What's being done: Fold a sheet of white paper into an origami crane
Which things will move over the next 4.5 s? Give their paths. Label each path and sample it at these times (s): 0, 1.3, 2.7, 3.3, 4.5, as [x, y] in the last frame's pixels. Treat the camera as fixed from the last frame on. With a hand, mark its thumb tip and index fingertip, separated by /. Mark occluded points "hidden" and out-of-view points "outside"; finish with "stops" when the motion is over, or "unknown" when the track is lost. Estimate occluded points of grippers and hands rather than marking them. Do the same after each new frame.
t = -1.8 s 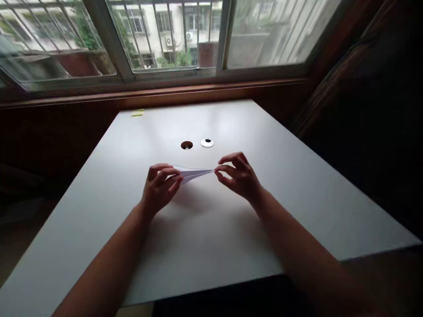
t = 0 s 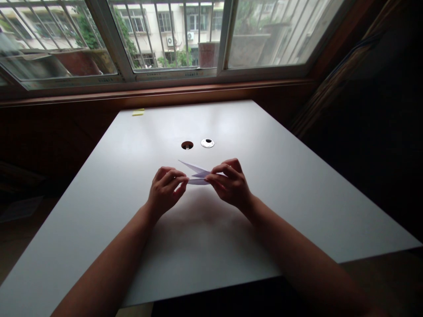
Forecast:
folded white origami paper: [202, 176] [205, 170] [195, 177] [197, 179] [191, 176]
left hand: [185, 183]/[189, 181] [179, 172]/[176, 165] [182, 179]/[174, 171] [186, 182]/[182, 178] [190, 186]/[196, 183]
right hand: [210, 181]/[206, 180] [213, 175]/[210, 173] [206, 178]/[203, 163] [207, 179]/[203, 177] [198, 184]/[191, 182]

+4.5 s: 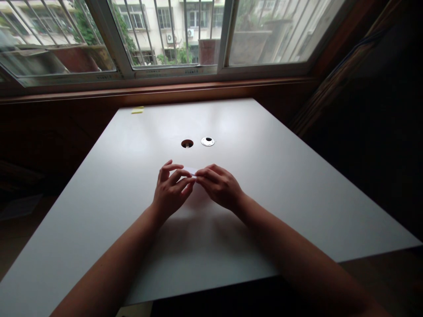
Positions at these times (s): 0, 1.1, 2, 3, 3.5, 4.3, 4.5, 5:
folded white origami paper: [193, 175] [216, 167] [201, 177] [197, 178] [197, 182] [196, 180] [196, 180] [193, 177]
left hand: [192, 185]/[198, 182] [181, 176]/[184, 176] [190, 184]/[193, 183] [191, 184]/[192, 177] [192, 185]/[193, 181] [193, 185]/[197, 181] [192, 186]/[198, 183] [186, 182]/[190, 181]
right hand: [201, 183]/[193, 181] [224, 169]/[218, 170] [208, 181]/[203, 174] [208, 182]/[205, 178] [206, 183]/[201, 180] [201, 186]/[197, 184] [202, 186]/[197, 183] [212, 179]/[208, 179]

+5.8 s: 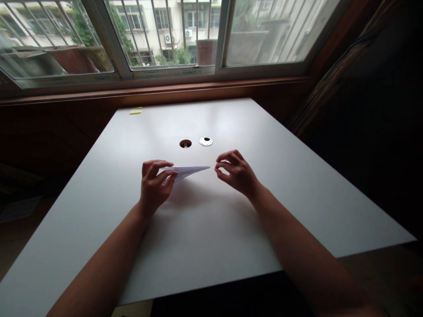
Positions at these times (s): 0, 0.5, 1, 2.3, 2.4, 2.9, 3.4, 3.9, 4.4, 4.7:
folded white origami paper: [182, 172] [183, 172] [187, 175] [192, 184] [193, 184] [193, 182] [193, 182] [193, 181] stops
left hand: [174, 175]/[177, 174] [175, 175]/[177, 174] [181, 178]/[183, 176] [191, 194]/[191, 172] [191, 193]/[193, 175] [190, 191]/[192, 177] [191, 191]/[193, 177] [189, 187]/[189, 169] [184, 180]/[184, 167] [184, 179]/[186, 170]
right hand: [219, 169]/[216, 170] [218, 169]/[214, 165] [210, 176]/[206, 174] [210, 169]/[210, 164] [211, 169]/[210, 160] [211, 168]/[208, 172] [211, 169]/[208, 173] [209, 170]/[210, 177] [216, 163]/[218, 154] [209, 174]/[204, 171]

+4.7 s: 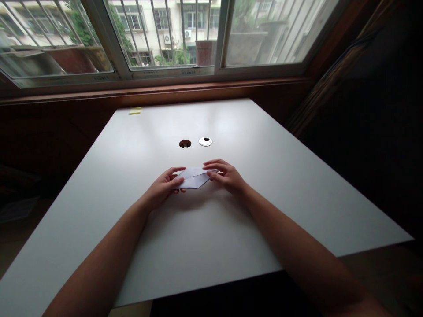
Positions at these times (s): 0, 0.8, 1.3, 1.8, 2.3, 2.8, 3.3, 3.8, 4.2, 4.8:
folded white origami paper: [194, 178] [194, 177] [196, 180] [195, 181] [194, 183] [199, 183] [205, 180] [206, 180] [196, 182] [194, 184]
left hand: [185, 179]/[187, 169] [185, 182]/[190, 179] [186, 186]/[196, 184] [189, 187]/[196, 184] [188, 188]/[195, 186] [180, 181]/[186, 179] [175, 175]/[179, 173] [170, 170]/[172, 167] [184, 181]/[188, 175] [189, 184]/[192, 183]
right hand: [210, 173]/[205, 171] [210, 173]/[206, 171] [208, 172]/[205, 171] [201, 184]/[197, 183] [200, 187]/[194, 186] [208, 182]/[202, 181] [214, 177]/[211, 177] [215, 176]/[212, 176] [206, 180]/[203, 180] [200, 183]/[197, 184]

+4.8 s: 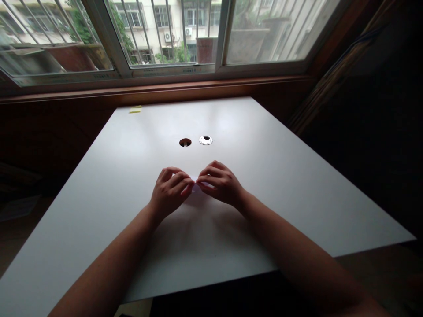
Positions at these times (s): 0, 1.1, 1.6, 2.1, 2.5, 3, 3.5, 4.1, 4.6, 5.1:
folded white origami paper: [196, 185] [190, 180] [190, 179] [192, 179] [194, 177] [195, 178] [187, 173] [192, 175] [192, 179] [196, 178]
left hand: [191, 185]/[193, 183] [182, 179]/[185, 178] [183, 178]/[185, 177] [187, 183]/[190, 178] [189, 183]/[192, 181] [190, 183]/[193, 182] [180, 178]/[182, 177] [184, 180]/[186, 179] [182, 177]/[181, 167] [186, 180]/[182, 166]
right hand: [201, 184]/[198, 184] [217, 174]/[213, 176] [214, 177]/[210, 174] [206, 181]/[202, 181] [204, 181]/[201, 180] [204, 181]/[201, 182] [217, 172]/[214, 172] [209, 181]/[205, 167] [208, 179]/[208, 180] [213, 171]/[215, 175]

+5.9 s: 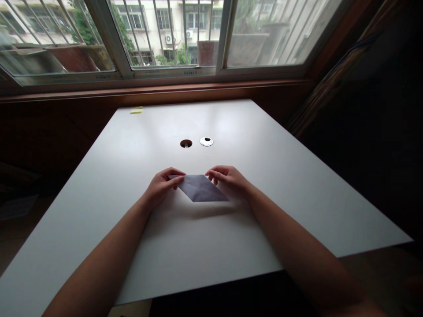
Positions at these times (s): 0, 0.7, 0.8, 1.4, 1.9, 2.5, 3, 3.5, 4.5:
folded white origami paper: [199, 188] [198, 184] [197, 183] [194, 184] [194, 180] [194, 180] [194, 180] [194, 180] [195, 170]
left hand: [184, 178]/[184, 176] [189, 179]/[188, 166] [194, 182]/[196, 182] [191, 179]/[191, 183] [191, 180]/[187, 163] [189, 180]/[190, 173] stops
right hand: [210, 173]/[207, 177] [202, 179]/[204, 182] [202, 178]/[204, 181] [199, 181]/[201, 184] [202, 180]/[200, 169] [205, 177]/[202, 176] [205, 179]/[202, 176] [205, 179]/[202, 176] [207, 172]/[208, 166]

